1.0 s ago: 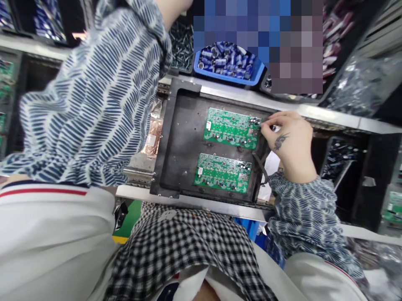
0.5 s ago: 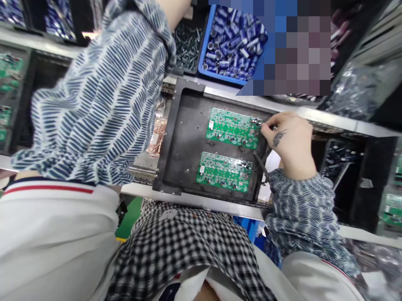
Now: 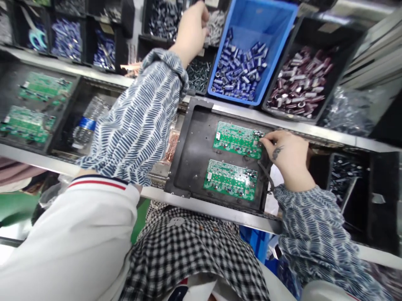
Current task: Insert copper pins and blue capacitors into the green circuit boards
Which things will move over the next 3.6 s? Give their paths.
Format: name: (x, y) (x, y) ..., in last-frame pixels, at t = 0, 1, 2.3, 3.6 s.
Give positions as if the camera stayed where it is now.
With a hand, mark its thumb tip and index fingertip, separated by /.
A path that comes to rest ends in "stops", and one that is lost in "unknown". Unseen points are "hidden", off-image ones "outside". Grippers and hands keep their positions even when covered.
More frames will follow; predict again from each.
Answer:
left hand: (213, 33)/(210, 14) (241, 37)/(255, 25) (221, 76)/(227, 67) (201, 76)/(198, 74)
right hand: (261, 140)/(262, 142) (281, 148)/(279, 149) (259, 181)/(259, 174) (267, 139)/(264, 138)

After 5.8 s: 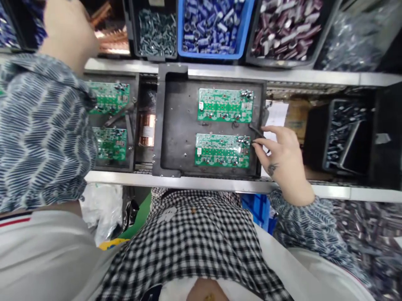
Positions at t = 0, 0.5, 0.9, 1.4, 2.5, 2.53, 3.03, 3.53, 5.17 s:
bunch of copper pin strips: (99, 15) (198, 60) (243, 113) (243, 92) (209, 84) (208, 83) (240, 88) (219, 112) hidden
left hand: (94, 21)/(75, 16) (190, 67)/(190, 75) (227, 120)/(228, 125) (217, 109)/(224, 106) (197, 86)/(199, 94) (196, 85)/(199, 93) (215, 104)/(223, 100) (203, 118)/(208, 125) outside
right hand: (254, 143)/(250, 144) (252, 143)/(248, 145) (250, 146)/(247, 141) (229, 111)/(222, 109) (225, 113)/(222, 115) (225, 113)/(221, 115) (229, 109)/(221, 104) (226, 151)/(218, 149) (248, 123)/(249, 121)

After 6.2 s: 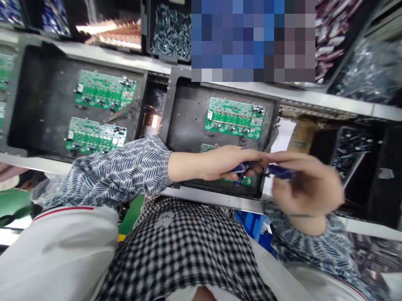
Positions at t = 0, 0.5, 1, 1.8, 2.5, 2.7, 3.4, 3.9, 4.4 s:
handful of blue capacitors: (242, 170) (242, 151) (243, 153) (243, 151) (238, 154) (237, 152) (233, 145) (236, 154) (199, 149)
blue capacitor: (280, 171) (257, 123) stops
blue capacitor: hidden hidden hidden hidden (251, 150) (267, 126) (265, 128) (261, 129) (261, 129)
left hand: (264, 155)/(261, 162) (260, 159)/(248, 166) (255, 162)/(243, 165) (250, 158)/(238, 164) (250, 161)/(243, 165) (246, 153)/(247, 161) (249, 128)/(250, 135) (259, 135)/(254, 145) (217, 142)/(220, 140)
right hand: (268, 165)/(273, 156) (257, 123)/(253, 123) (256, 125)/(249, 126) (258, 130)/(259, 132) (252, 147)/(251, 142) (265, 128)/(265, 126) (261, 131)/(259, 128) (236, 159)/(244, 149) (259, 149)/(257, 144)

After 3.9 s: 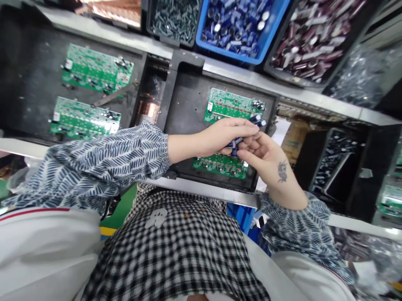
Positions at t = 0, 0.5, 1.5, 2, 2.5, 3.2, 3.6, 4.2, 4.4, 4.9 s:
handful of blue capacitors: (236, 145) (199, 138) (220, 181) (214, 194) (224, 198) (221, 190) (228, 196) (219, 194) (219, 194) hidden
blue capacitor: hidden (259, 139) (266, 128) stops
blue capacitor: hidden hidden hidden (241, 185) (247, 163) stops
blue capacitor: hidden hidden hidden hidden hidden hidden (232, 197) (243, 175) (243, 175) (254, 178)
left hand: (260, 128)/(254, 137) (218, 131)/(222, 128) (232, 170)/(228, 177) (234, 181)/(233, 187) (238, 191)/(232, 197) (221, 197)/(228, 187) (234, 187)/(229, 192) (226, 206)/(230, 193) (222, 203)/(220, 192) (256, 183)/(247, 192)
right hand: (235, 151)/(243, 142) (258, 142)/(256, 137) (259, 132)/(267, 130) (239, 184)/(230, 179) (241, 169)/(240, 165) (233, 195)/(231, 183) (225, 196)/(230, 187) (241, 177)/(247, 174) (241, 177)/(245, 174) (251, 187)/(258, 180)

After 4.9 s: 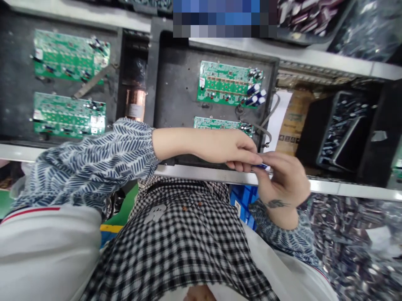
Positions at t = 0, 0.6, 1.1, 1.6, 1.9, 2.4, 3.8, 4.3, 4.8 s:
blue capacitor: (256, 156) (271, 157) (271, 157) (271, 157) (271, 157) (271, 157) (271, 157) hidden hidden
blue capacitor: (264, 167) (259, 151) (257, 150) (281, 153) (281, 153) (281, 153) (281, 153) hidden hidden
blue capacitor: hidden hidden (233, 135) (311, 163) (291, 169) (282, 162) (298, 157) hidden hidden
left hand: (258, 158)/(249, 169) (221, 139)/(224, 135) (226, 140)/(235, 135) (268, 142)/(281, 137) (247, 139)/(253, 145) (252, 142)/(247, 146) unknown
right hand: (253, 164)/(260, 154) (259, 153)/(255, 146) (257, 154)/(253, 145) (290, 163)/(300, 156) (280, 170)/(287, 159) (275, 163)/(279, 162) (294, 164)/(295, 160) (265, 156)/(259, 154) (264, 156)/(257, 157)

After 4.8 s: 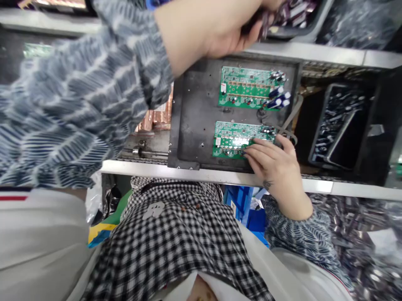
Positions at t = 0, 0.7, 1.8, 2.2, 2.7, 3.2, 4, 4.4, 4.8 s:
handful of maroon capacitors: (265, 23) (209, 172) (198, 136) (194, 135) (205, 131) (204, 132) (215, 143) (209, 140) (215, 148)
maroon capacitor: hidden hidden hidden hidden (217, 128) (229, 120) (246, 98) (238, 101) (238, 101)
maroon capacitor: hidden hidden hidden hidden hidden hidden hidden (213, 127) (268, 96)
left hand: (288, 12)/(277, 5) (213, 150)/(219, 162) (212, 130)/(221, 135) (215, 126)/(214, 134) (220, 130)/(215, 128) (218, 134)/(216, 125) (220, 125)/(226, 131) (220, 110)/(219, 132) (213, 146)/(215, 137)
right hand: (246, 155)/(240, 156) (246, 155)/(240, 155) (227, 98)/(228, 93) (224, 98)/(227, 97) (225, 99)/(228, 98) (224, 121)/(227, 116) (241, 102)/(241, 101) (233, 110)/(233, 93) (258, 101)/(262, 97)

